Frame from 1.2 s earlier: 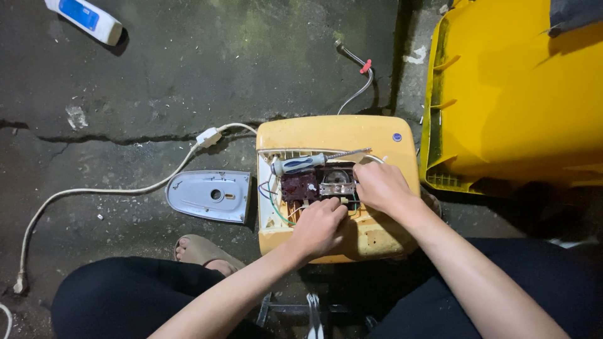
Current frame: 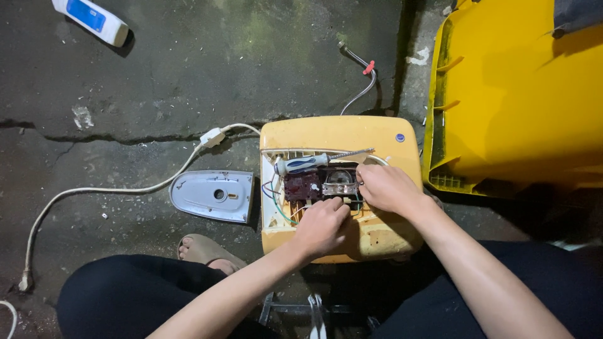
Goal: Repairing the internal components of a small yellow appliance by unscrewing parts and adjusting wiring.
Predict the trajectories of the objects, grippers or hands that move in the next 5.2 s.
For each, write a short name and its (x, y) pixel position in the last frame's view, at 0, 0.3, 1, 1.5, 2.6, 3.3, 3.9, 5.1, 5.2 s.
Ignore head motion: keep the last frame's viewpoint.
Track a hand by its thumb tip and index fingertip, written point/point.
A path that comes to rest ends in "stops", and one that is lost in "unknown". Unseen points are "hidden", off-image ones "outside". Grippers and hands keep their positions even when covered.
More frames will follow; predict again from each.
right hand: (365, 184)/(368, 183) (366, 184)/(369, 186) (364, 187)/(365, 187) (362, 178)/(362, 174) (358, 186)/(356, 178) (360, 187)/(354, 182) (361, 188)/(353, 186) (361, 187)/(359, 184) (361, 187)/(360, 183)

